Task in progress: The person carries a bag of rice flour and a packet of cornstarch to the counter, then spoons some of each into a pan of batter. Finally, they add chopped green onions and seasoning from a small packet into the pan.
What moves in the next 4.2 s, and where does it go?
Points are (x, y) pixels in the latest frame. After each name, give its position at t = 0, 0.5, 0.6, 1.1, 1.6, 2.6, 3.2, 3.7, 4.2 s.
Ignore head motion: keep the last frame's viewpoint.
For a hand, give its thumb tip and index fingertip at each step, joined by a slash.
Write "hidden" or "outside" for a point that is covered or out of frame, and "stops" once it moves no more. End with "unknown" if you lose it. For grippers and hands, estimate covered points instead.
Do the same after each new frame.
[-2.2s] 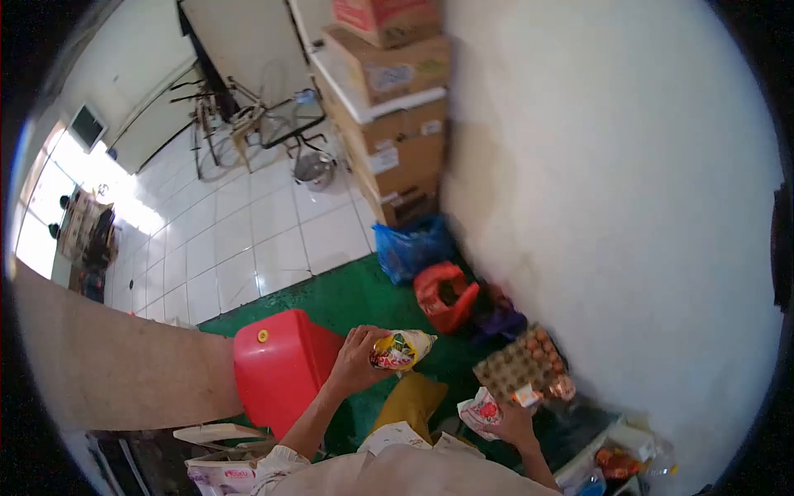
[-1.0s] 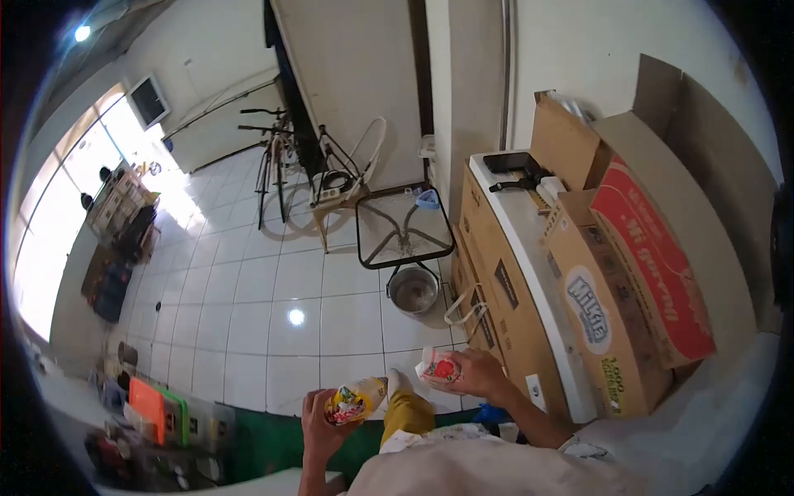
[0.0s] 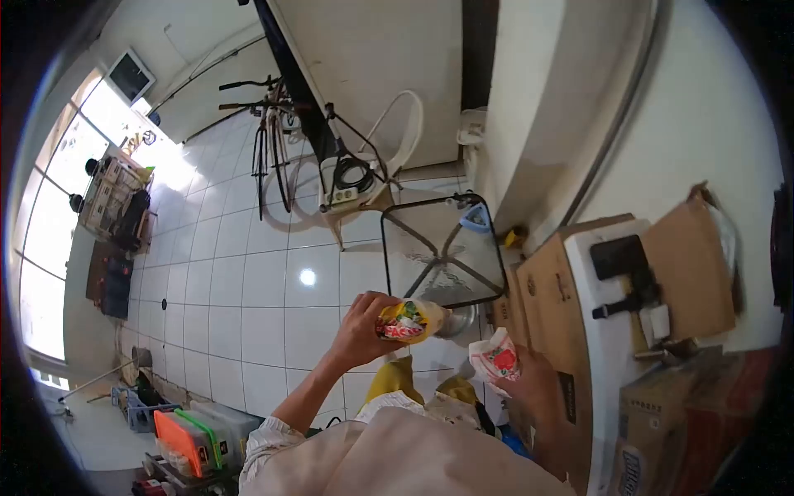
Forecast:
yellow cornstarch packet: (411, 321) (253, 219) (256, 198) (319, 146) (353, 160) (359, 163) (357, 164) (357, 164) hidden
white and red rice flour bag: (495, 360) (344, 268) (332, 253) (317, 191) (323, 190) (319, 190) (320, 195) (306, 224) (342, 420)
left hand: (403, 338)/(399, 299) (258, 239)/(252, 214) (262, 216)/(257, 195) (322, 160)/(317, 147) (357, 167)/(358, 159) (360, 167)/(371, 162) (366, 163)/(379, 150) (317, 215)/(322, 215) (337, 421)/(365, 432)
right hand: (497, 376)/(517, 340) (343, 281)/(362, 253) (330, 265)/(349, 240) (315, 198)/(329, 184) (316, 196)/(335, 187) (313, 195)/(330, 189) (313, 199)/(333, 195) (294, 226)/(318, 232) (325, 418)/(361, 426)

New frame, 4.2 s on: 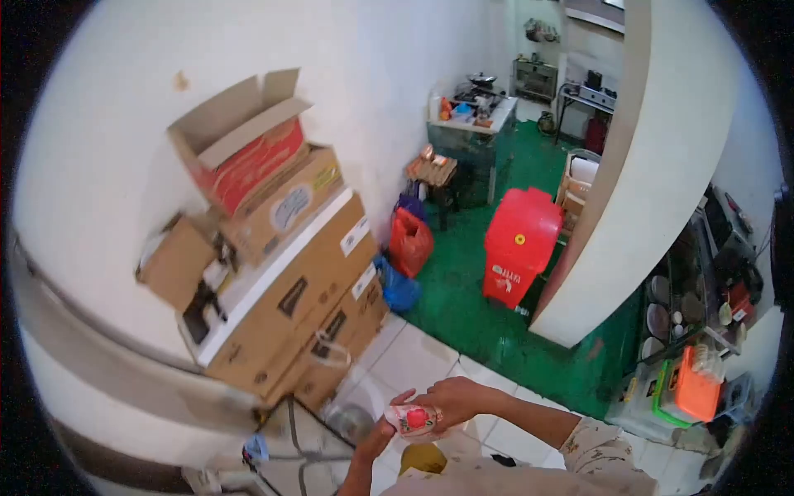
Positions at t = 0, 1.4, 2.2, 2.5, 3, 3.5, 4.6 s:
white and red rice flour bag: (413, 419) (441, 123) (436, 109) (438, 106) (442, 108) (471, 101) (611, 99)
small metal spoon: hidden hidden hidden hidden hidden (503, 102) (612, 101)
left hand: (391, 423)/(411, 395) (431, 119)/(432, 123) (428, 105)/(429, 109) (431, 102)/(431, 106) (434, 102)/(434, 108) (461, 93)/(464, 100) (609, 96)/(612, 101)
right hand: (435, 429)/(409, 403) (466, 98)/(466, 97) (455, 113)/(454, 110) (454, 114)/(453, 112) (453, 112)/(452, 110) (502, 102)/(503, 102) (613, 100)/(614, 100)

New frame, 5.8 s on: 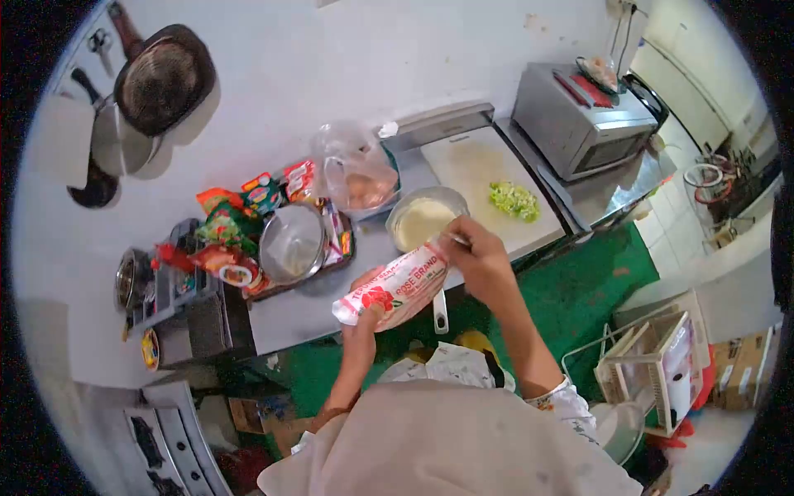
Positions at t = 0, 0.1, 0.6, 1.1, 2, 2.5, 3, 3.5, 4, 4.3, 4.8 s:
white and red rice flour bag: (395, 288) (400, 274) (448, 217) (502, 250) (478, 259) (355, 273) (372, 274) (372, 282) (374, 282) (372, 281) (372, 276)
small metal spoon: (458, 239) (466, 221) (507, 193) (548, 234) (514, 181) (387, 225) (404, 239) (403, 247) (401, 249) (404, 249) (409, 243)
left hand: (379, 301)/(377, 270) (383, 287)/(383, 257) (417, 222)/(422, 217) (477, 239)/(481, 233) (458, 262)/(452, 252) (340, 285)/(337, 276) (356, 276)/(357, 268) (361, 284)/(362, 269) (364, 293)/(358, 271) (363, 291)/(357, 271) (352, 275)/(351, 271)
right hand: (443, 238)/(448, 236) (449, 218)/(452, 219) (491, 190)/(492, 195) (541, 240)/(539, 245) (504, 180)/(502, 182) (371, 238)/(372, 234) (393, 247)/(399, 240) (391, 254)/(399, 253) (388, 254)/(387, 251) (390, 253)/(388, 249) (391, 246)/(390, 243)

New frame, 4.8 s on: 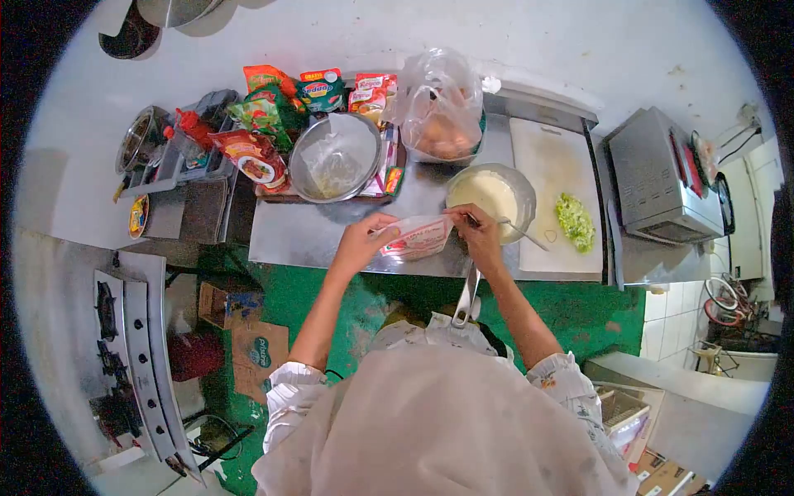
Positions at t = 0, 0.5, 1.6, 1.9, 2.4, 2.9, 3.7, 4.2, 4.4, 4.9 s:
white and red rice flour bag: (414, 237) (409, 238) (418, 235) (419, 233) (420, 234) (415, 237) (421, 233) (431, 234) (425, 232) (437, 232)
small metal spoon: (470, 221) (431, 245) (412, 253) (431, 269) (469, 300) (434, 224) (440, 224) (453, 223) (450, 218) (464, 227)
left hand: (395, 227)/(394, 220) (392, 213)/(388, 212) (386, 234)/(395, 229) (391, 240)/(403, 216) (403, 255)/(404, 215) (413, 259)/(409, 216) (418, 256)/(407, 223) (418, 258)/(407, 222) (418, 252)/(398, 220) (426, 244)/(407, 213)
right hand: (450, 214)/(450, 210) (429, 244)/(424, 223) (415, 257)/(410, 243) (417, 256)/(418, 245) (464, 296)/(450, 302) (451, 232)/(448, 221) (462, 240)/(457, 226) (474, 237)/(465, 225) (475, 230)/(463, 220) (481, 227)/(475, 223)

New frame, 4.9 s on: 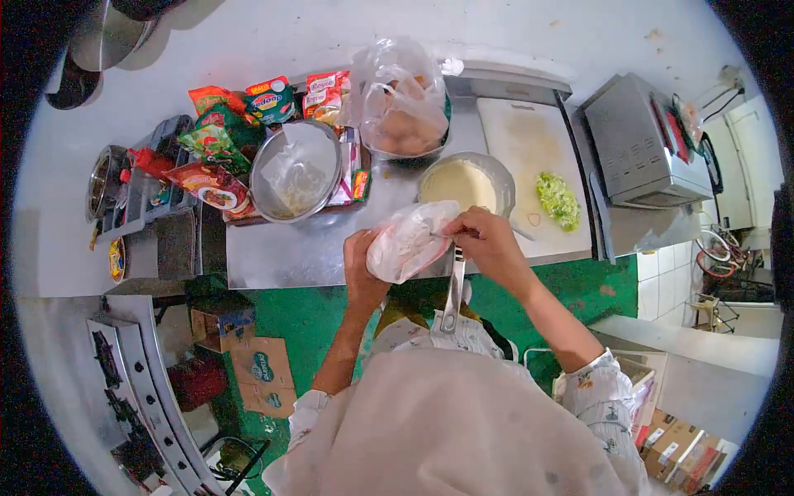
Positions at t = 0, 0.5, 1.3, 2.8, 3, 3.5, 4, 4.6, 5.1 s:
white and red rice flour bag: (411, 242) (421, 237) (415, 230) (378, 235) (380, 234) (376, 240) (372, 237) (378, 233) (383, 252)
small metal spoon: (439, 236) (447, 226) (441, 220) (487, 176) (485, 193) (533, 183) (463, 127) stops
left hand: (401, 255)/(376, 227) (413, 261)/(391, 227) (409, 258)/(382, 229) (393, 258)/(364, 239) (396, 256)/(366, 238) (394, 262)/(379, 245) (389, 262)/(357, 245) (369, 255)/(354, 244) (358, 259)/(353, 250)
right hand: (457, 234)/(451, 229) (473, 229)/(464, 222) (471, 219)/(459, 214) (491, 195)/(498, 195) (504, 192)/(500, 191) (533, 193)/(530, 189) (474, 136)/(474, 131) (402, 209)/(385, 184) (411, 225)/(405, 211)

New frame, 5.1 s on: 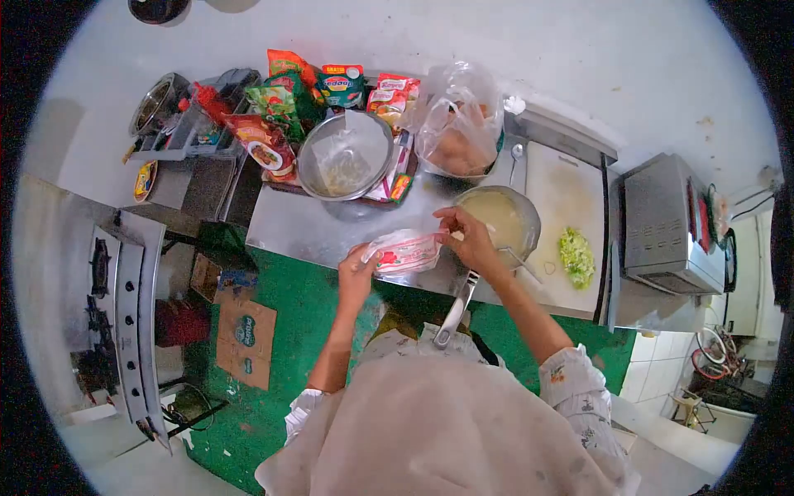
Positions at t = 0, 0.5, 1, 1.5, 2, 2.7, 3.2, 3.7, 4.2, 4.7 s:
white and red rice flour bag: (404, 253) (408, 265) (405, 265) (406, 271) (405, 268) (407, 268) (409, 267) (408, 266) (412, 262) (416, 259)
left hand: (379, 253)/(376, 244) (379, 259)/(380, 258) (377, 264)/(375, 256) (370, 269)/(371, 264) (380, 265)/(378, 260) (387, 261)/(385, 263) (396, 278)/(392, 272) (392, 265)/(392, 262) (392, 263)/(397, 253) (397, 267)/(402, 256)
right hand: (438, 236)/(437, 222) (442, 257)/(442, 251) (439, 254)/(437, 248) (443, 264)/(440, 255) (440, 256)/(439, 253) (436, 263)/(435, 256) (435, 270)/(433, 266) (430, 253)/(432, 253) (429, 251)/(436, 246) (557, 265)/(558, 264)

